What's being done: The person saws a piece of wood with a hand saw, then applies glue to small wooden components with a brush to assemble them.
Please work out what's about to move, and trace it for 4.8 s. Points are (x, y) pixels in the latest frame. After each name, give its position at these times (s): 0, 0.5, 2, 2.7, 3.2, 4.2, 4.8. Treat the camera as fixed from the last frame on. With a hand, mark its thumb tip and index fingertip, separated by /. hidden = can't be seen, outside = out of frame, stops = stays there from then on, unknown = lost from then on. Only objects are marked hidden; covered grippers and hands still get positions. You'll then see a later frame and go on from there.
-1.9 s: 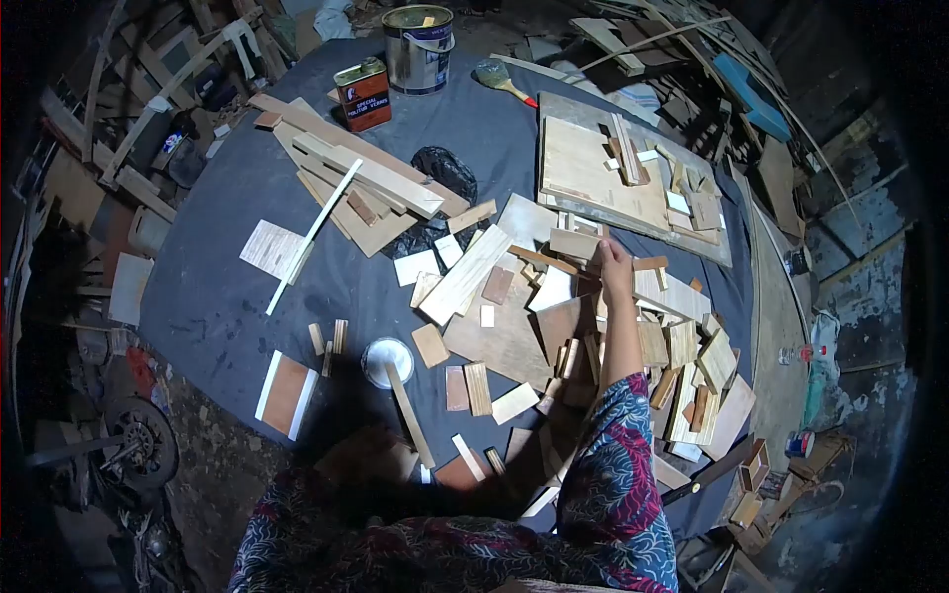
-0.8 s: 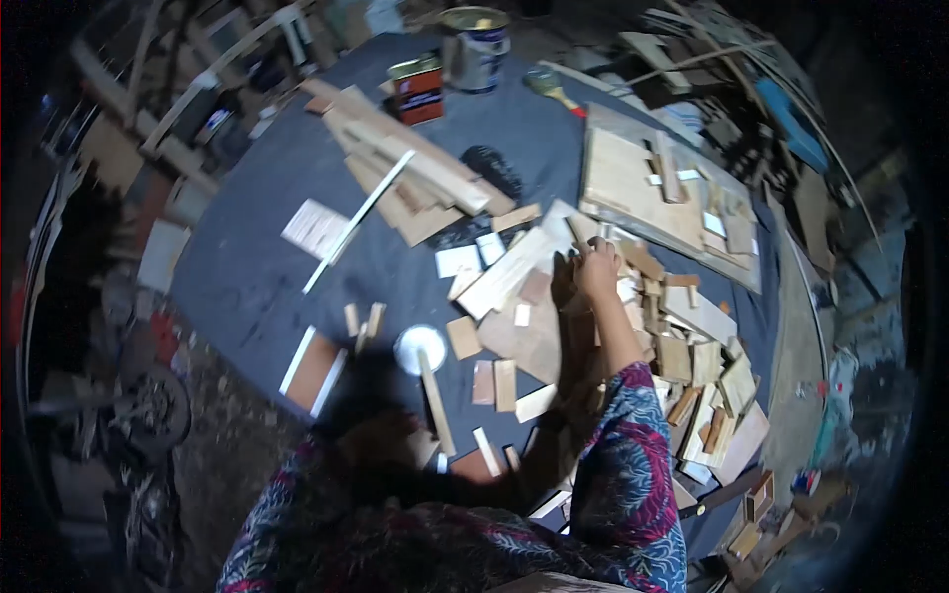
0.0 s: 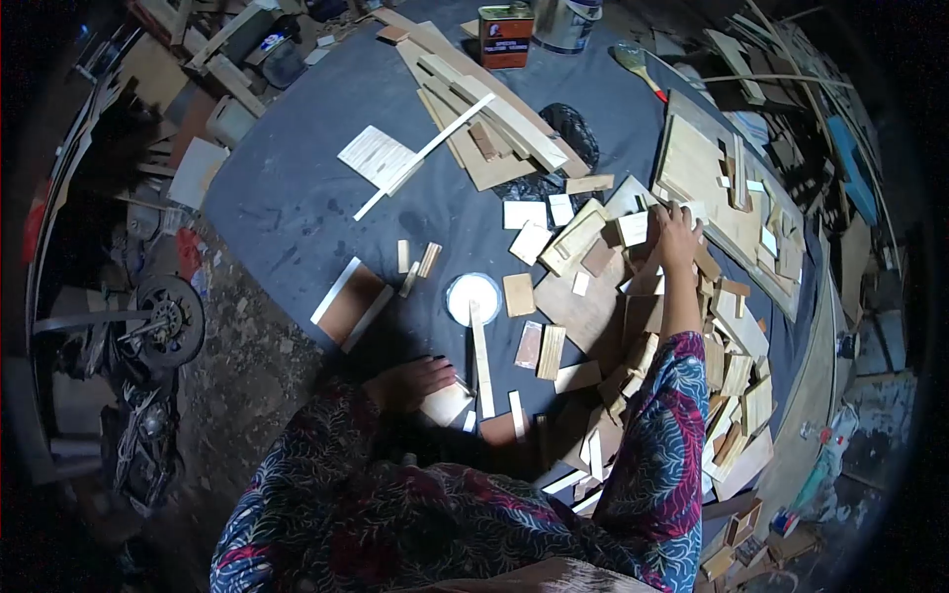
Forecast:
narrow yellowish wooden tray piece: (574, 237) (573, 238) (596, 241) stops
left hand: (424, 397)/(452, 378) (425, 397)/(452, 379) (425, 392)/(452, 378) (425, 395)/(453, 379) (424, 394)/(453, 379) (431, 392)/(448, 378) (416, 380)/(426, 358)
right hand: (664, 226)/(657, 209) (582, 243)/(566, 229) (595, 296)/(597, 303) (595, 298)/(611, 289) (602, 305)/(607, 308) (596, 311)/(600, 304) (545, 421)/(546, 414)

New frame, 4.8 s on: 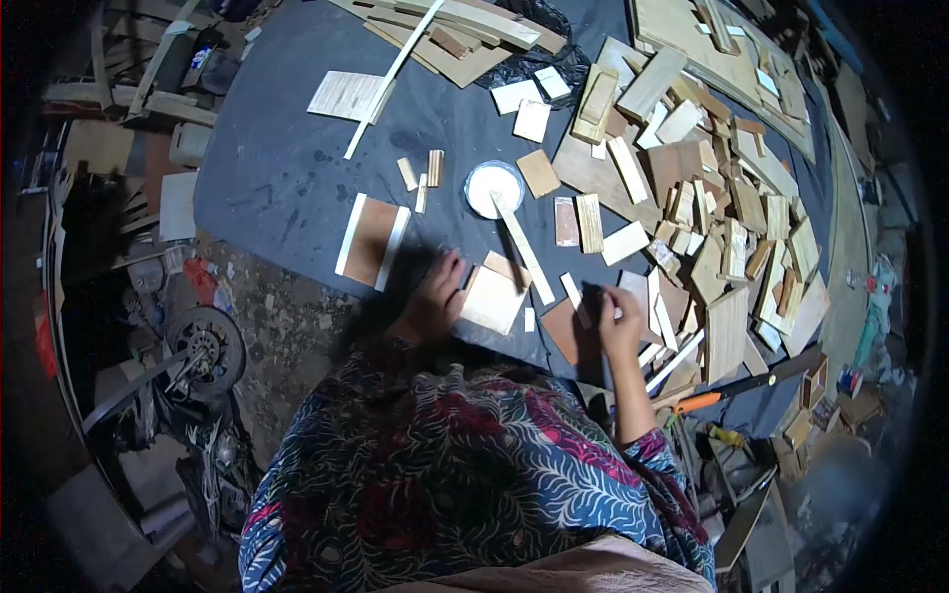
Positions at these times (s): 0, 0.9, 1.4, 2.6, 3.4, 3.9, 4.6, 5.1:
brown-faced plywood strip: (504, 270) (504, 275) (520, 259) stops
narrow pale wood block: (629, 169) (629, 169) (629, 169) (638, 264) (613, 305) (619, 298) (630, 301) (638, 303)
pale grained wood block: (590, 224) (590, 224) (590, 224) (590, 224) (590, 224) (590, 224) (588, 218) (664, 283)
left hand: (460, 292)/(463, 265) (462, 297)/(460, 289) (465, 289)/(456, 278) (464, 290)/(456, 287) (463, 290)/(455, 284) (464, 290)/(454, 284) (457, 291)/(451, 286) (446, 295)/(445, 292)
right hand: (606, 296)/(605, 287) (509, 286)/(511, 281) (550, 283)/(550, 270) (641, 285)/(630, 288) (607, 326)/(619, 322) (629, 316)/(641, 306) (584, 240)/(602, 235) (648, 301)/(661, 294)

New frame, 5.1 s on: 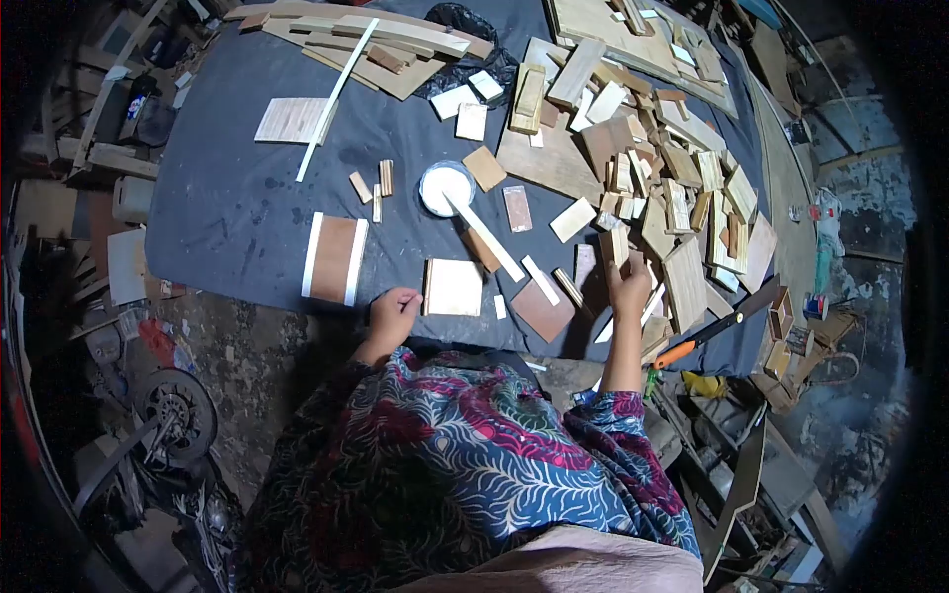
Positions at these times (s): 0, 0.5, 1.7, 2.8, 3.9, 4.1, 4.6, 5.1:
short pale plywood strip: hidden hidden (536, 284) (481, 299) (476, 300) (482, 298) (472, 300) (460, 304)
pale grained wood block: (618, 248) (570, 236) (567, 227) stops
left hand: (416, 298)/(413, 296) (411, 294)/(409, 291) (426, 293)/(420, 288) (431, 312)/(421, 304) (438, 293)/(435, 292) (420, 282)/(415, 275) (447, 284)/(439, 271) (453, 298)/(447, 295)
right hand: (607, 266)/(618, 257) (569, 252)/(586, 242) (556, 289)/(551, 288) (486, 308)/(490, 312) (484, 319)/(485, 318) (488, 313)/(491, 316) (483, 314)/(480, 317) (473, 315)/(474, 311)

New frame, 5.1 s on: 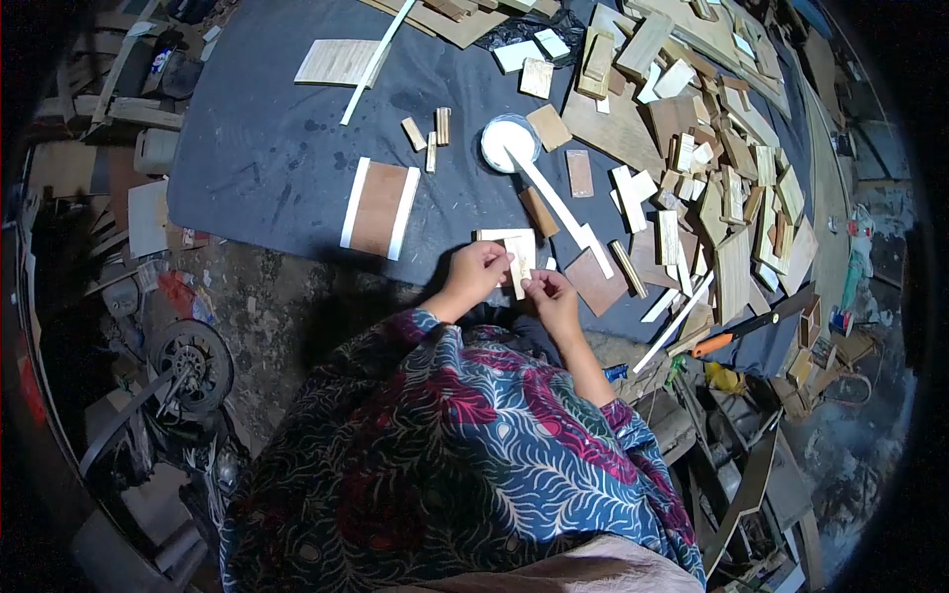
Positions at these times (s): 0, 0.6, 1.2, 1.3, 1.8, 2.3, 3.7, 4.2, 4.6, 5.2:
square plywood panel with edge strip: (503, 256) (500, 265) (513, 270) (514, 270) (517, 273) (496, 245) stops
brown-faced plywood strip: (538, 212) (538, 212) (538, 212) (538, 212) (538, 212) (538, 212) (525, 240) stops
short pale plywood strip: (517, 267) (578, 232) stops
left hand: (510, 260)/(503, 256) (471, 255)/(465, 240) (484, 270)/(485, 251) (479, 274)/(485, 256) (480, 280)/(488, 262) (476, 257)/(464, 256) (527, 228)/(513, 209) stops
right hand: (528, 280)/(529, 275) (578, 250)/(588, 244) (533, 281)/(529, 266) (537, 276)/(530, 264) (538, 276)/(533, 265) (568, 239)/(572, 233) (532, 276)/(543, 267) (529, 262)/(535, 261) (535, 268)/(540, 262) (577, 259)/(584, 255)

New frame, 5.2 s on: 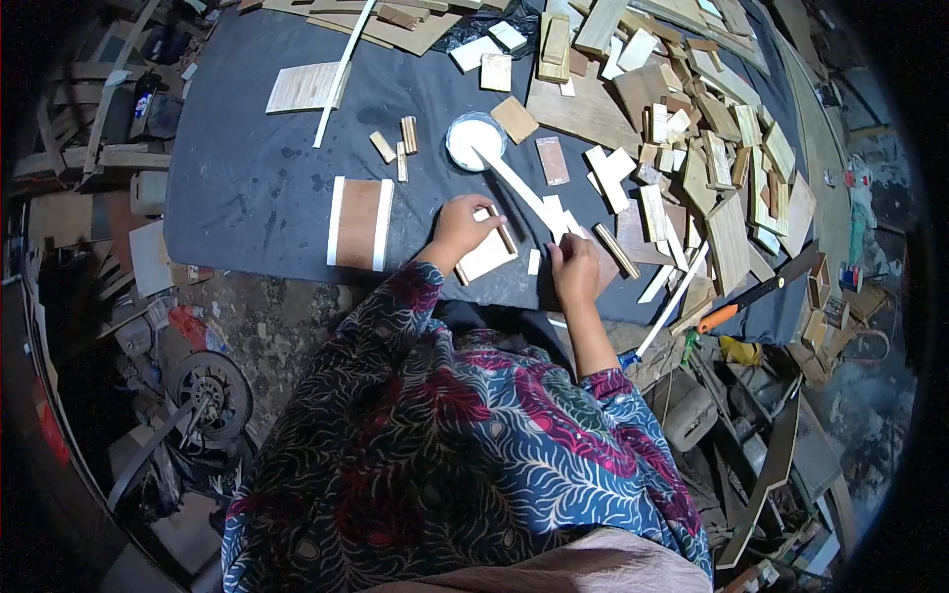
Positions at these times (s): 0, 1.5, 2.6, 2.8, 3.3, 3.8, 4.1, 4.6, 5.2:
square plywood panel with edge strip: (482, 249) (482, 249) (482, 249) (475, 255) (461, 242) stops
brown-faced plywood strip: (503, 231) (507, 227) (501, 233) (501, 241) (510, 263) (494, 232) (488, 206) (482, 209) (478, 223)
short pale plywood strip: (556, 218) (560, 249) stops
left hand: (504, 220)/(488, 206) (487, 213)/(493, 210) (496, 216)/(501, 197) (502, 220)/(509, 191) (485, 265)/(491, 252) (469, 220)/(470, 211) (461, 194)/(467, 181) (461, 201)/(464, 190) (452, 218)/(454, 209)
right hand: (559, 247)/(566, 242) (562, 262)/(574, 249) (518, 251)/(522, 244) (518, 241)/(526, 218) (531, 280)/(533, 275) (517, 246)/(521, 242) (508, 223)/(515, 223) (508, 223)/(513, 223) (507, 236)/(508, 230)

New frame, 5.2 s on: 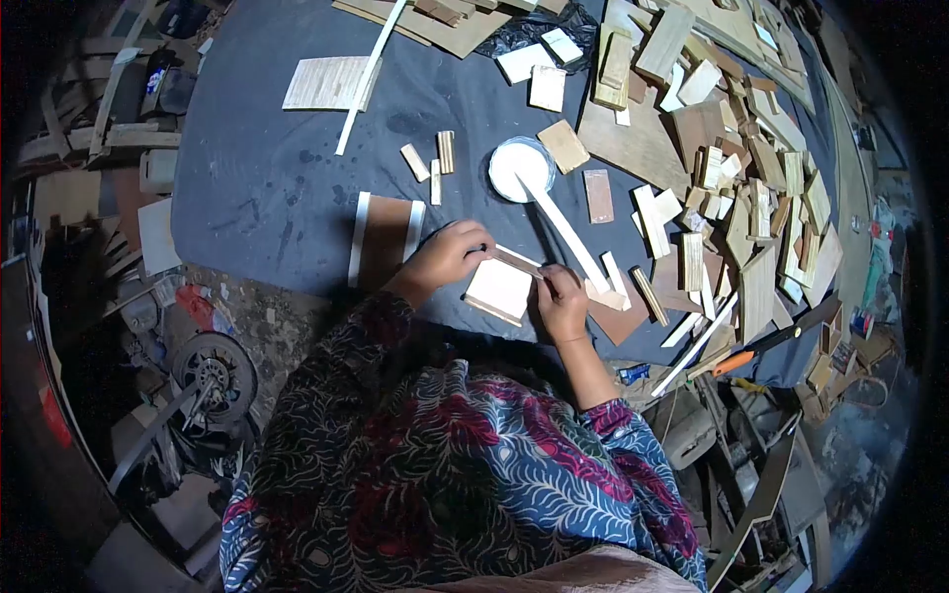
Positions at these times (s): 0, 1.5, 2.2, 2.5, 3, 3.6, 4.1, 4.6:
long wooden glue stick: (564, 233) (564, 233) (578, 203) (549, 210) (599, 225) (564, 301) (575, 305) (574, 298)
brown-faced plywood strip: (516, 262) (522, 264) (462, 243) (472, 278) (467, 274) (504, 322) (506, 322) (491, 297)
left hand: (489, 255)/(491, 245) (499, 253)/(504, 242) (454, 265)/(461, 268) (462, 292)/(470, 293) (455, 295)/(457, 285) (481, 327)/(490, 303) (479, 328)/(488, 306) (472, 313)/(476, 296)
right hand: (544, 277)/(547, 272) (547, 277)/(550, 272) (571, 203)/(582, 190) (536, 201)/(545, 191) (600, 217)/(598, 208) (561, 298)/(561, 291) (568, 301)/(569, 293) (569, 294)/(567, 289)

